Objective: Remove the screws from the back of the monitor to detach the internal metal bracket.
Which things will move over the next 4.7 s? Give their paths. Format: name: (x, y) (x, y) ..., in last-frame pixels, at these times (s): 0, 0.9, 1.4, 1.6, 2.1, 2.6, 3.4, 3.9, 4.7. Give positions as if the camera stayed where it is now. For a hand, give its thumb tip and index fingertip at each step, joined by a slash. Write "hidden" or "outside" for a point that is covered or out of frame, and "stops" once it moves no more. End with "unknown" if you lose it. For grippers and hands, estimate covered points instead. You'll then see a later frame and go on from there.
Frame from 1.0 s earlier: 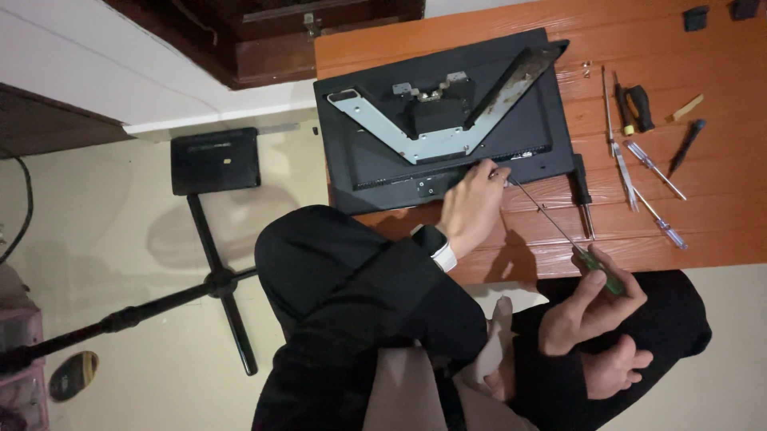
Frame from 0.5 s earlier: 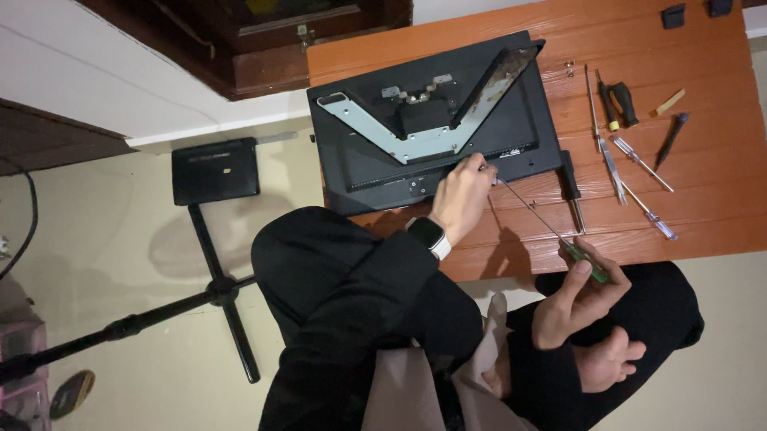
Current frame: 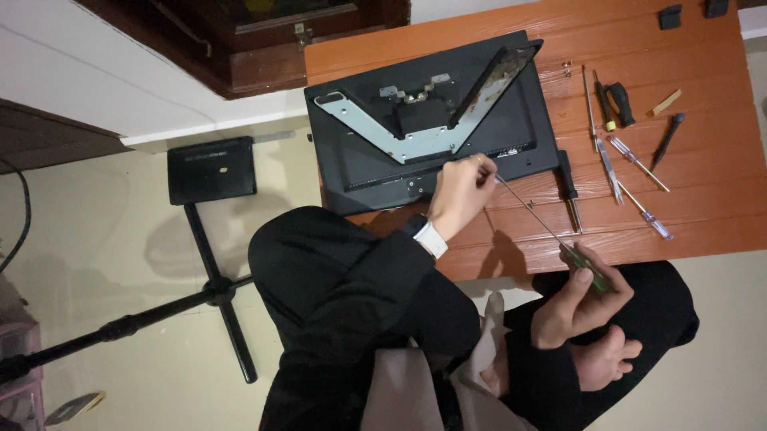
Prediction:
long green-handled screwdriver: (561, 244) (550, 252) (552, 250) (551, 249) (550, 249) (516, 232) (487, 235) (494, 236) (500, 231)
small metal screw: hidden (491, 163) (486, 164) (483, 160) (482, 157) (456, 148) (446, 137) (450, 137) (453, 135)
left hand: (491, 178)/(494, 174) (483, 162)/(491, 157) (482, 162)/(485, 152) (478, 160)/(482, 148) (475, 158)/(483, 147) (450, 154)/(458, 143) (444, 144)/(452, 138) (448, 145)/(457, 138) (450, 145)/(458, 136)
right hand: (591, 273)/(599, 267) (572, 288)/(586, 283) (579, 282)/(587, 280) (576, 275)/(584, 275) (574, 272)/(579, 273) (533, 262)/(543, 256) (491, 270)/(507, 266) (500, 265)/(514, 262) (505, 258)/(528, 258)

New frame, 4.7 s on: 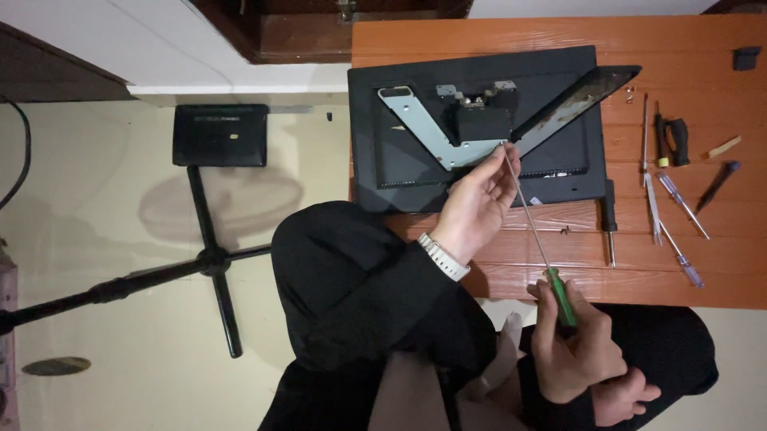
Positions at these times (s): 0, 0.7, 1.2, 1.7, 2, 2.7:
right hand: (546, 286)/(570, 290) (549, 289)/(564, 278) (561, 285)/(576, 275) (567, 284)/(577, 273) (565, 281)/(581, 274) (562, 280)/(579, 275)

